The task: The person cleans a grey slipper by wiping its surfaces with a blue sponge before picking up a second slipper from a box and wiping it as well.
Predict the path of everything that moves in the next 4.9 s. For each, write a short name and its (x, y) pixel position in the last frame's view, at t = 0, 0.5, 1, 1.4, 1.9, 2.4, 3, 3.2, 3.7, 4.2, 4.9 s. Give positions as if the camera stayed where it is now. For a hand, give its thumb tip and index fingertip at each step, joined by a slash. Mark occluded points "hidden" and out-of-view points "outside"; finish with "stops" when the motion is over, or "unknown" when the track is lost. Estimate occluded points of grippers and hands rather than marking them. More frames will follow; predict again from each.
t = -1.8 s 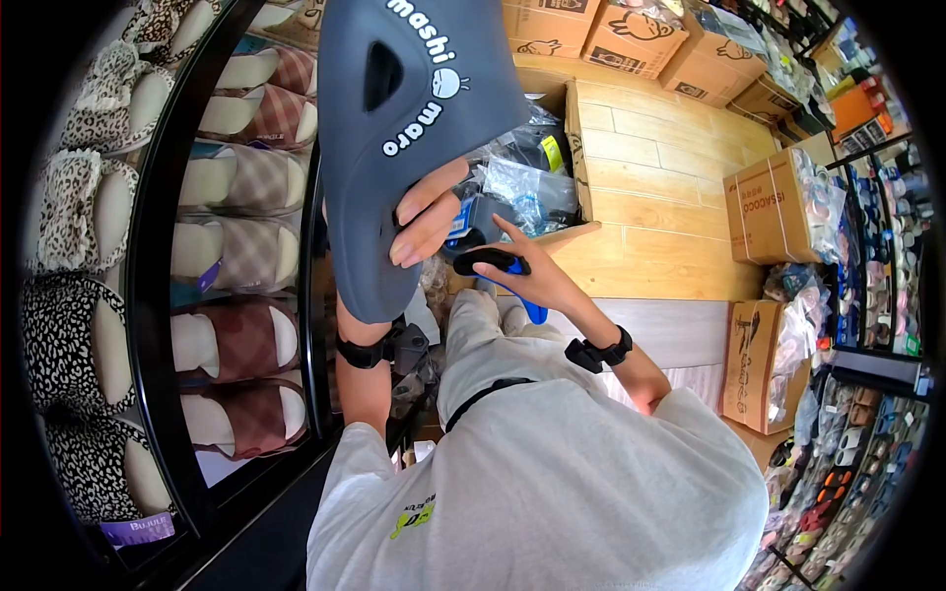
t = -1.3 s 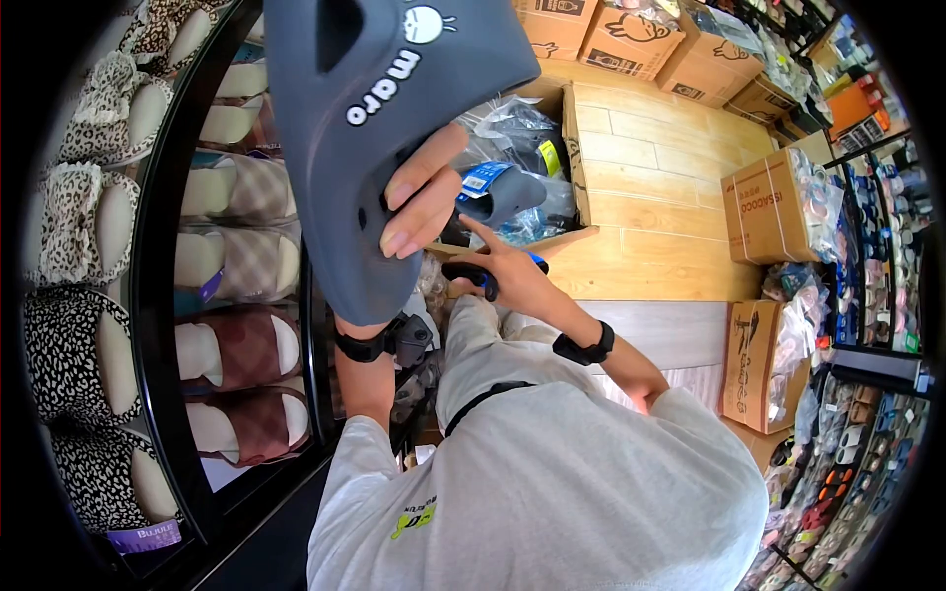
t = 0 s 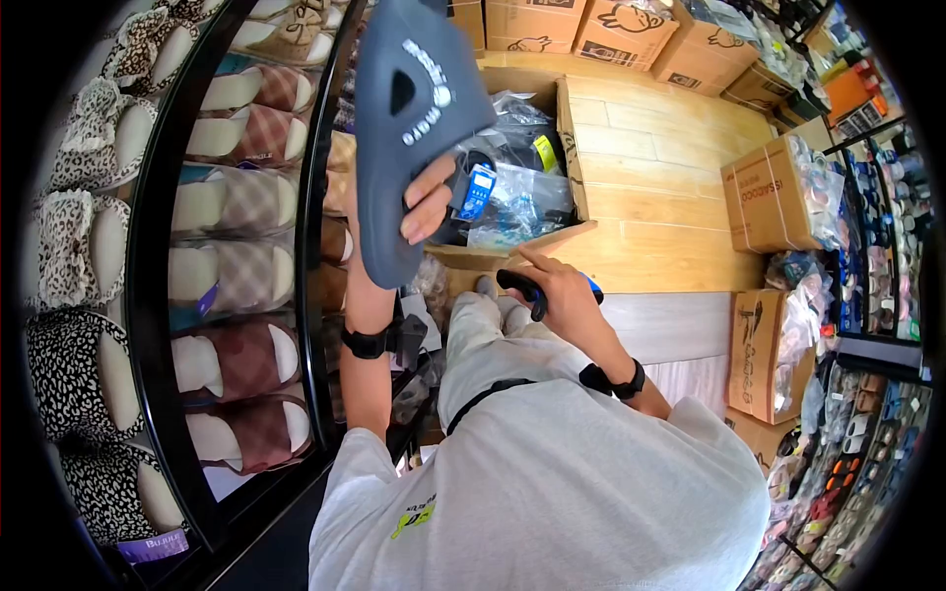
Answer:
grey mashi maro slipper: (406, 140) (420, 241) (455, 287) (468, 307) (478, 321) (489, 340) (510, 250) (487, 316) (470, 304) (462, 282) (506, 267)
blue and black sponge: (532, 291) (577, 235) (521, 267) (530, 256) (540, 271) (553, 284) (522, 318) (551, 272) (531, 280) (520, 291) (526, 314)
left hand: (380, 138)/(419, 167) (405, 255)/(428, 275) (437, 281)/(458, 312) (455, 285)/(480, 311) (465, 284)/(487, 289) (491, 294)/(514, 299) (480, 293)/(498, 275) (469, 273)/(495, 296) (457, 282)/(462, 249) (458, 278)/(455, 240) (476, 313)/(486, 286)
right hand: (512, 289)/(515, 270) (558, 229)/(567, 200) (490, 323)/(479, 289) (486, 319)/(469, 279) (490, 328)/(477, 283) (507, 341)/(497, 295) (502, 372)/(475, 347) (514, 320)/(499, 279) (493, 335)/(472, 301) (485, 345)/(461, 318) (509, 356)/(477, 346)

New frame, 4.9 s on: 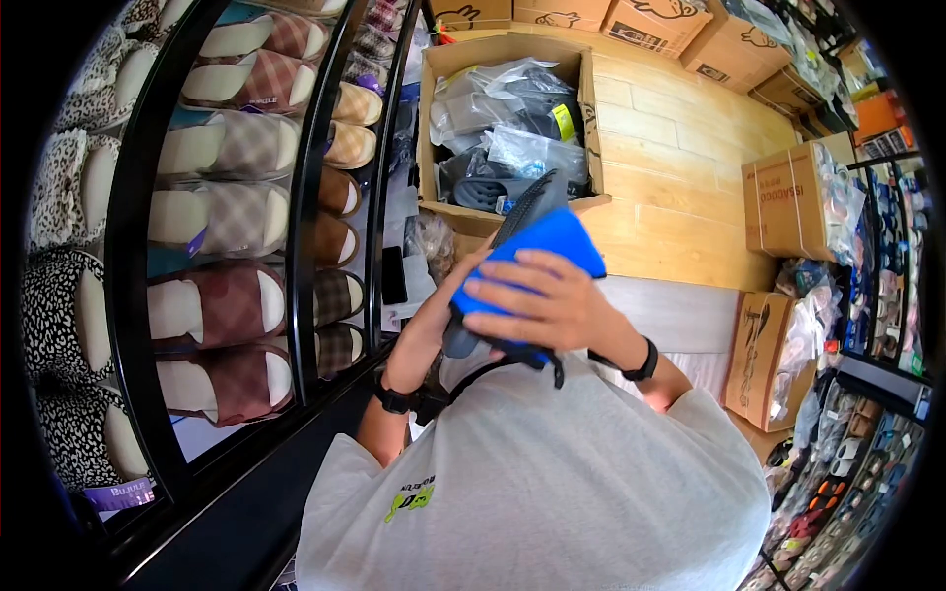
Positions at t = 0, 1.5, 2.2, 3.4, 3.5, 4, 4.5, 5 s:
grey mashi maro slipper: (510, 225) (504, 267) (501, 269) (499, 275) (506, 271) (503, 274) (497, 280) (493, 278)
blue and black sponge: (526, 275) (577, 226) (567, 229) (576, 243) (583, 232) (581, 235) (576, 245) (572, 234)
left hand: (473, 270)/(488, 243) (488, 250)/(496, 217) (492, 257)/(491, 214) (486, 272)/(498, 217) (484, 272)/(497, 216) (485, 269)/(500, 220) (489, 265)/(503, 225) (482, 262)/(499, 223)
right hand: (503, 319)/(469, 304) (528, 274)/(534, 220) (528, 268)/(536, 213) (524, 288)/(525, 242) (539, 266)/(549, 214) (530, 277)/(535, 226) (528, 291)/(525, 249) (526, 278)/(519, 232)

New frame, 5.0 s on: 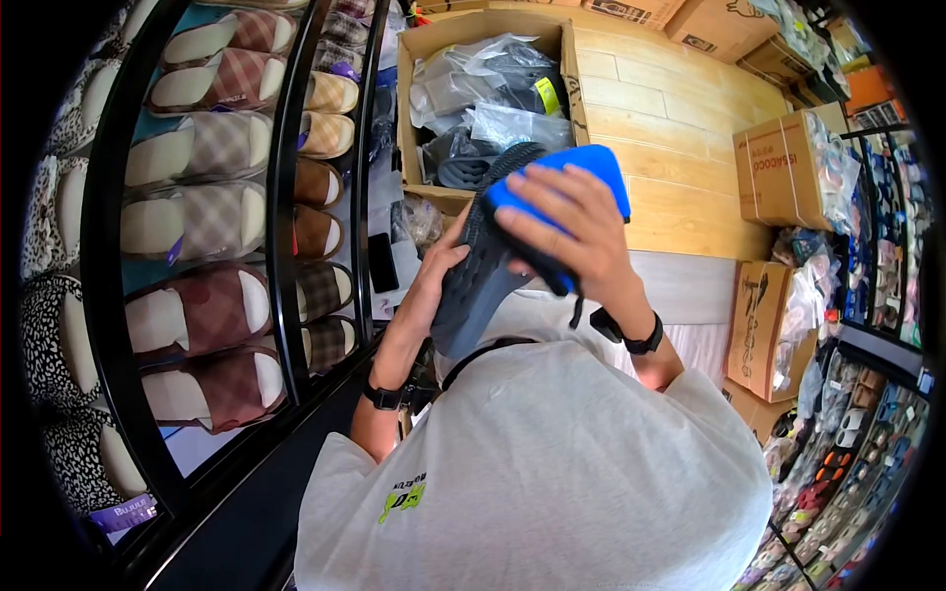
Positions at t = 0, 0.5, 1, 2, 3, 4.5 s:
grey mashi maro slipper: (479, 259) (466, 257) (451, 240) (429, 211) (444, 121) (424, 288)
blue and black sponge: (557, 207) (536, 200) (503, 160) (462, 104) (445, 184) (460, 236)
left hand: (465, 243)/(482, 201) (445, 242)/(467, 204) (432, 210)/(455, 191) (415, 182)/(434, 167) (400, 189)/(418, 181) (412, 260)/(434, 248)
right hand: (511, 256)/(500, 208) (498, 257)/(478, 218) (470, 215)/(444, 169) (429, 166)/(397, 125) (437, 240)/(385, 232) (436, 291)/(393, 272)

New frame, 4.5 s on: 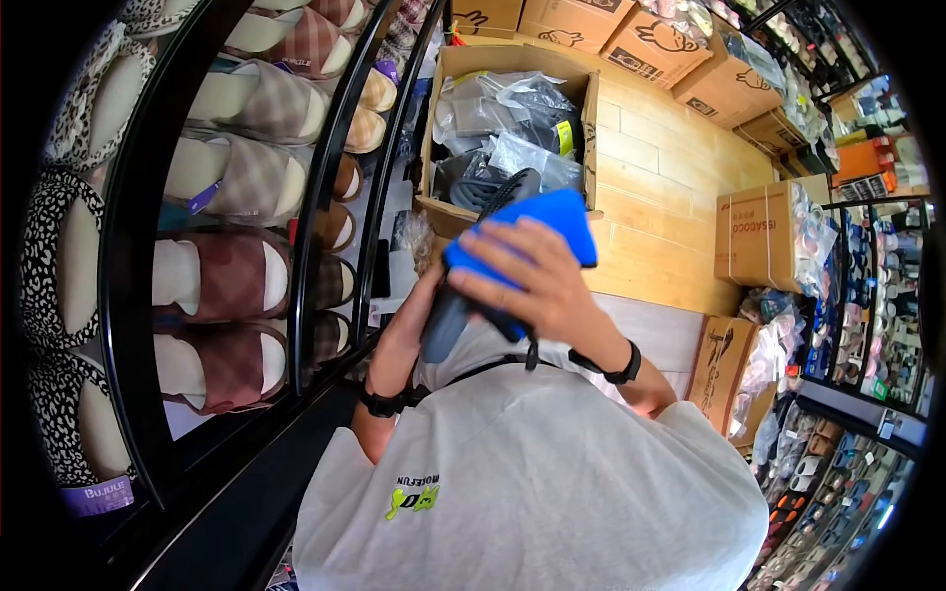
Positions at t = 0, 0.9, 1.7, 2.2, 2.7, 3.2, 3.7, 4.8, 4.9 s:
grey mashi maro slipper: (455, 295) (459, 262) (476, 249) (477, 244) (451, 286) (466, 248) (475, 244) (482, 231) (482, 229)
blue and black sponge: (522, 251) (509, 287) (499, 297) (495, 294) (517, 270) (508, 280) (513, 282) (496, 285) (497, 282)
left hand: (452, 267)/(469, 259) (443, 269)/(465, 230) (444, 291)/(465, 239) (441, 264)/(462, 240) (446, 261)/(464, 236) (444, 254)/(464, 232) (453, 250)/(470, 226) (441, 259)/(465, 247) (436, 257)/(458, 251)
right hand: (485, 298)/(455, 272) (473, 332)/(445, 305) (467, 344)/(435, 323) (466, 341)/(434, 318) (477, 319)/(450, 286) (474, 327)/(440, 306) (486, 325)/(452, 305) (467, 330)/(433, 309) (474, 321)/(436, 305)

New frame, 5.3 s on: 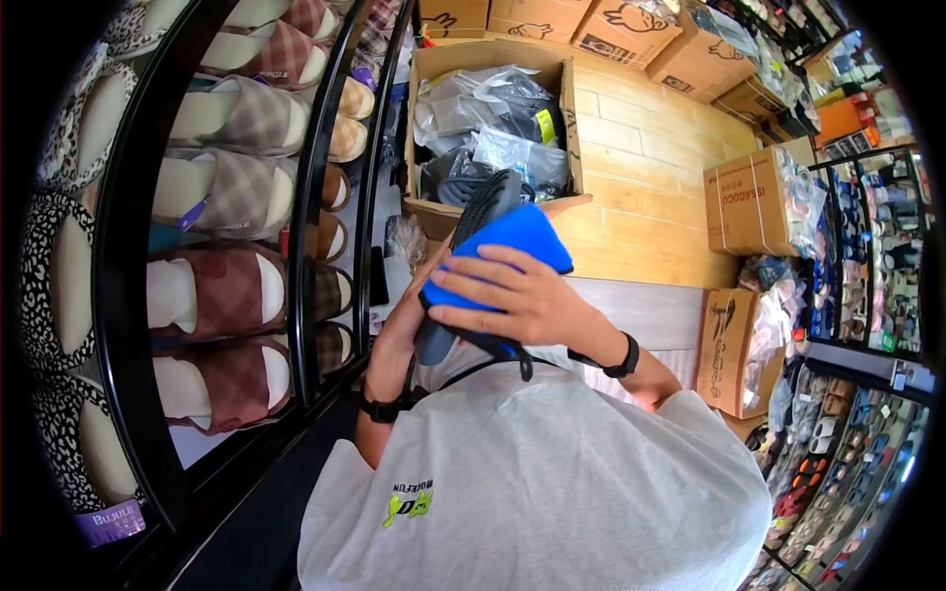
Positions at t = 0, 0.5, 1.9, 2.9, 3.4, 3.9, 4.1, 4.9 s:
grey mashi maro slipper: (475, 225) (447, 301) (440, 317) (449, 289) (433, 294) (419, 301) (432, 291) (430, 302)
blue and black sponge: (497, 270) (512, 256) (507, 265) (509, 232) (493, 245) (480, 250) (484, 239) (491, 252)
left hand: (437, 258)/(448, 247) (446, 257)/(464, 243) (439, 273)/(462, 256) (429, 249)/(455, 250) (430, 273)/(445, 255) (416, 274)/(438, 249) (421, 254)/(448, 255) (441, 308)/(434, 251)
right hand: (479, 313)/(438, 296) (483, 301)/(452, 275) (480, 310)/(449, 289) (475, 293)/(446, 255) (462, 297)/(430, 264) (447, 304)/(415, 269) (448, 290)/(422, 246) (462, 299)/(428, 270)

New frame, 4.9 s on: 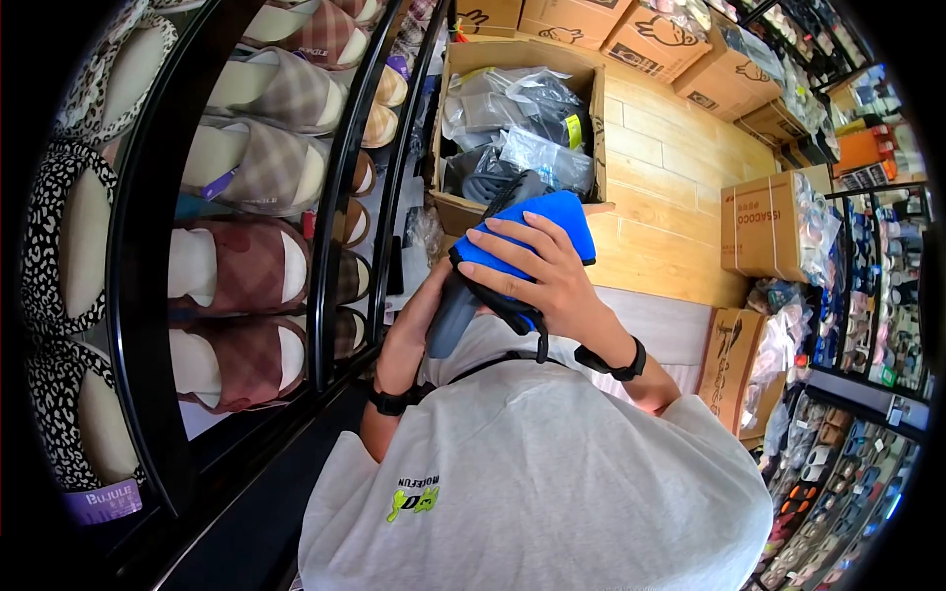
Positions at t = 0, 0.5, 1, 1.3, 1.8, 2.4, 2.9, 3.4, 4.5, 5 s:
grey mashi maro slipper: (457, 295) (458, 292) (458, 294) (467, 283) (454, 280) (481, 265) (480, 259) (474, 254) (482, 222) (485, 210)
blue and black sponge: (525, 251) (529, 249) (527, 261) (537, 238) (521, 249) (548, 228) (540, 230) (541, 226) (548, 188) (551, 185)
left hand: (467, 303)/(465, 245) (460, 261)/(468, 238) (461, 256)/(479, 232) (462, 249)/(481, 236) (453, 232)/(482, 242) (461, 233)/(482, 224) (455, 236)/(489, 231) (451, 226)/(482, 243) (482, 256)/(457, 199) (469, 247)/(472, 199)
right hand: (491, 295)/(462, 263) (495, 298)/(465, 267) (494, 301)/(465, 274) (497, 279)/(474, 241) (491, 288)/(460, 258) (506, 271)/(497, 221) (502, 268)/(499, 218) (497, 266)/(508, 204) (519, 203)/(495, 168) (520, 212)/(494, 180)

